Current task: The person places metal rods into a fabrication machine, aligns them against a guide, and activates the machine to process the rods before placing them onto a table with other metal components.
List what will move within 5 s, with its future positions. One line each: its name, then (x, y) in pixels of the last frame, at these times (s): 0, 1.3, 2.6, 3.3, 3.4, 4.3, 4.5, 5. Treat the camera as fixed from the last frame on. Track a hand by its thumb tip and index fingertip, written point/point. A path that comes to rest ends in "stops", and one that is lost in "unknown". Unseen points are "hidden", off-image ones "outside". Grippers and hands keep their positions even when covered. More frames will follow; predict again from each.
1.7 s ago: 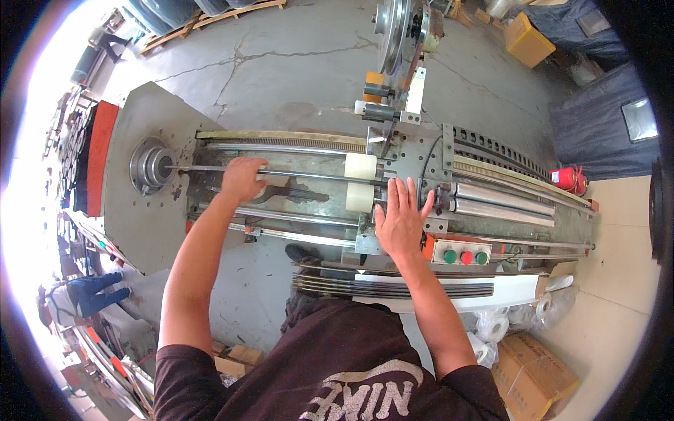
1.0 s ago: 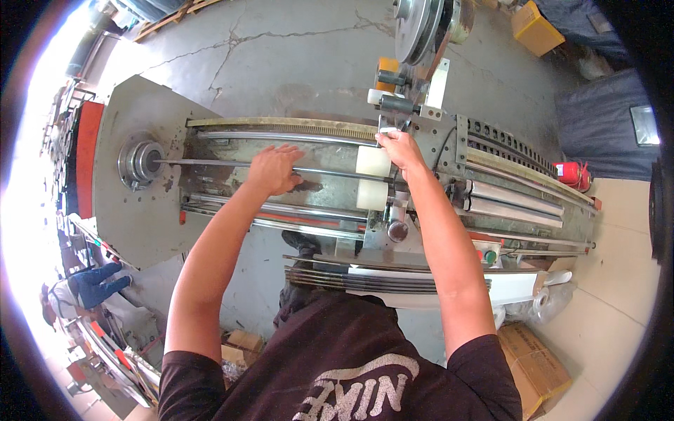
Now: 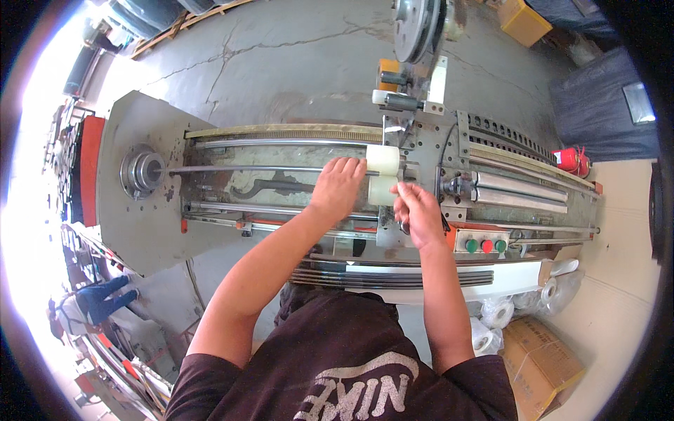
dark metal rod: (290, 169) (268, 165) (273, 160) (274, 158) (274, 159) (275, 156) (274, 157) (268, 157)
small piece of white tape: hidden hidden (390, 222) (371, 171) (370, 171) (380, 162) (376, 186) (384, 163)
left hand: (352, 191)/(362, 160) (351, 170)/(348, 162) (372, 161)/(359, 137) (375, 157)/(368, 155) stops
right hand: (401, 185)/(391, 192) (413, 226)/(408, 213) (388, 232)/(399, 226) (367, 177)/(378, 177) (367, 177)/(377, 176) (397, 156)/(387, 162) (403, 178)/(390, 182) (403, 158)/(393, 164)

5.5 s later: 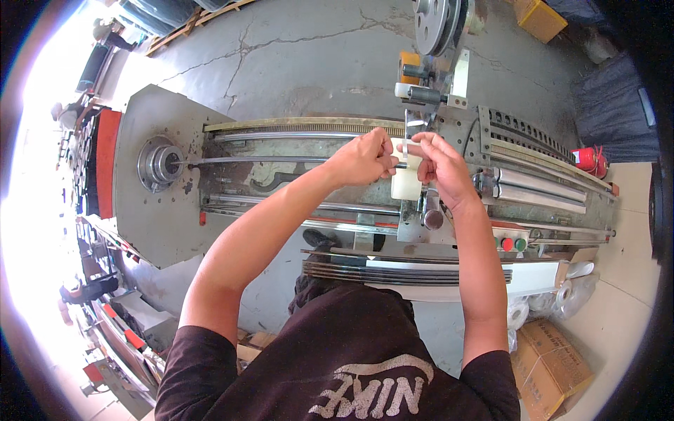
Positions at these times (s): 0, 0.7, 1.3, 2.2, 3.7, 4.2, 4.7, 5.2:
dark metal rod: (293, 160) (295, 159) (299, 164) (292, 166) (407, 276) hidden hidden hidden
dark metal rod: hidden hidden hidden hidden (410, 249) (407, 252) (396, 256) (433, 230)
left hand: (393, 161)/(386, 155) (392, 159)/(390, 156) (390, 173)/(385, 167) (251, 170)/(246, 149) (309, 246)/(306, 242) (309, 246)/(306, 243) (293, 252)/(291, 253) (320, 233)/(323, 232)
right hand: (423, 144)/(412, 143) (338, 293)/(331, 292) (428, 222)/(431, 215) (352, 164)/(346, 170) (484, 262)/(482, 262) (418, 267)/(422, 256) (421, 268)/(424, 262) (481, 241)/(486, 232)

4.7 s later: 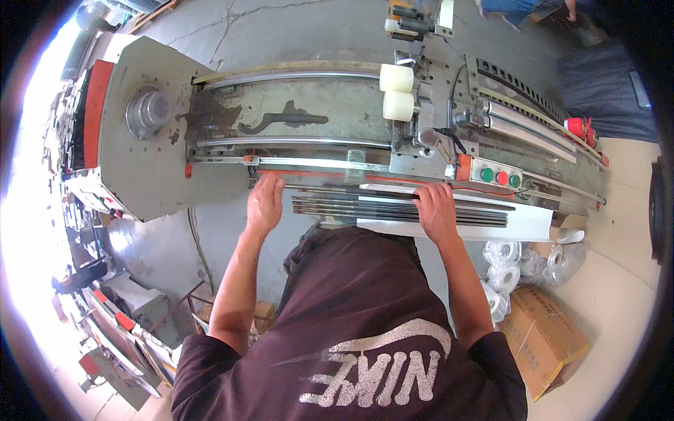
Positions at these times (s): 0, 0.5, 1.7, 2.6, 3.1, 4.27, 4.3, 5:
dark metal rod: (390, 194) (427, 161) (434, 118) (448, 128) (440, 135) (441, 140) (441, 139) (441, 132)
clear wrapping tape strip: hidden hidden hidden (385, 67) (367, 74) (377, 100) (380, 100) (395, 101)
left hand: (282, 182)/(280, 185) (311, 148)/(314, 151) (368, 101)/(362, 94) (390, 67)/(384, 64) (356, 90)/(359, 90) (373, 104)/(359, 89) (377, 104)/(362, 90) (399, 120)/(390, 108)
right hand: (416, 201)/(420, 194) (477, 165)/(482, 153) (420, 112)/(421, 97) (419, 112)/(419, 99) (422, 119)/(422, 107) (422, 127)/(421, 115) (422, 127)/(421, 114) (426, 122)/(426, 108)

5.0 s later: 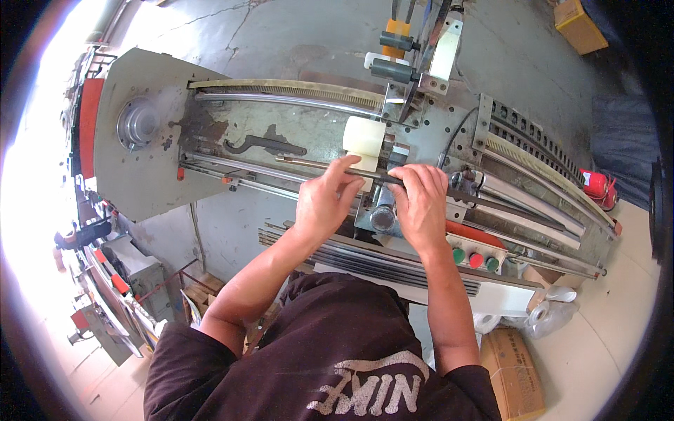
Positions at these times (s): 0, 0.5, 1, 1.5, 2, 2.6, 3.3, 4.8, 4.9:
dark metal rod: (423, 187) (425, 189) (422, 191) (423, 183) (427, 175) (455, 183) (436, 166) (426, 169) (420, 169)
clear wrapping tape strip: (359, 158) (361, 141) (364, 142) hidden hidden hidden hidden hidden hidden
left hand: (359, 182)/(351, 167) (353, 181)/(359, 144) (345, 180)/(357, 144) (345, 168)/(345, 140) (329, 155)/(326, 147) (348, 186)/(365, 153) (340, 182)/(356, 145) (355, 177)/(366, 146) (348, 174)/(359, 144)
right hand: (393, 188)/(395, 173) (391, 189)/(393, 176) (389, 191)/(394, 172) (394, 183)/(398, 173) (411, 179)/(416, 166) (382, 214)/(393, 171) (376, 332)/(383, 279) (373, 272)/(373, 258) (362, 269)/(362, 256)

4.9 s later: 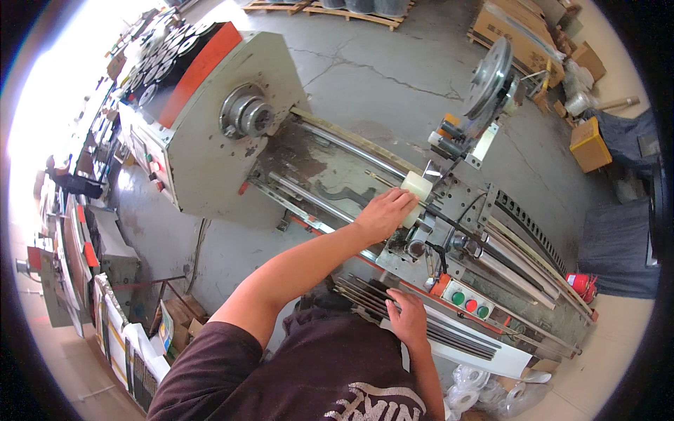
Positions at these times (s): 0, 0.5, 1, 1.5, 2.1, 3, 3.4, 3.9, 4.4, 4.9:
dark metal rod: (456, 226) (386, 182) (355, 168) (351, 163) (348, 163) (350, 164) (340, 159) (331, 160) (319, 154) (316, 151)
left hand: (399, 220)/(416, 198) (305, 174)/(321, 148) (267, 154)/(282, 129) (270, 146)/(281, 123) (276, 140)/(282, 114) (279, 138)/(285, 126) (272, 139)/(278, 126) (270, 141)/(275, 134) (267, 142)/(278, 131) (255, 139)/(267, 119)
right hand: (388, 303)/(390, 292) (317, 268)/(321, 251) (369, 231)/(392, 214) (451, 238)/(477, 230) (439, 234)/(465, 223) (417, 222)/(441, 207) (404, 216)/(428, 201) (385, 211)/(410, 195) (362, 201)/(388, 185) (363, 201)/(389, 186)

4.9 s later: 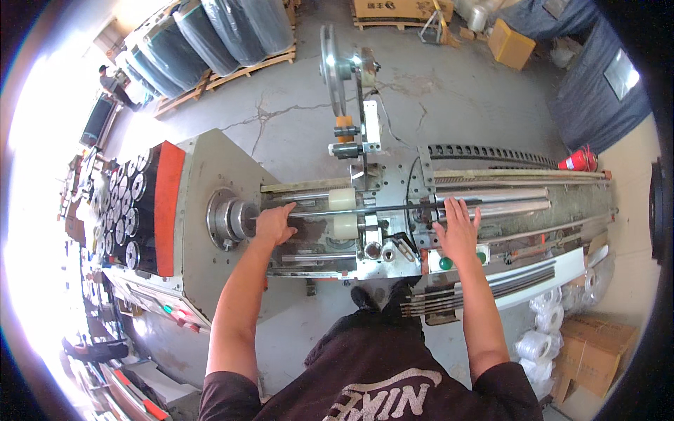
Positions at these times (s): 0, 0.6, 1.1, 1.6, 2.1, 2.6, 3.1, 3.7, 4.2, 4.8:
dark metal rod: (369, 209) (372, 211) (369, 210) (371, 211) (371, 211) (360, 210) (358, 210) (356, 210) (350, 213) (328, 221)
left hand: (295, 232)/(292, 205) (336, 230)/(334, 215) (302, 227)/(298, 209) (316, 229)/(311, 213) (369, 228)/(365, 213) (317, 225)/(316, 210) (278, 225)/(273, 218) (368, 219)/(362, 215) (340, 223)/(333, 217) (295, 232)/(290, 221)
right hand: (436, 226)/(449, 201) (412, 229)/(424, 203) (397, 227)/(409, 204) (404, 226)/(418, 203) (419, 223)/(431, 202) unknown

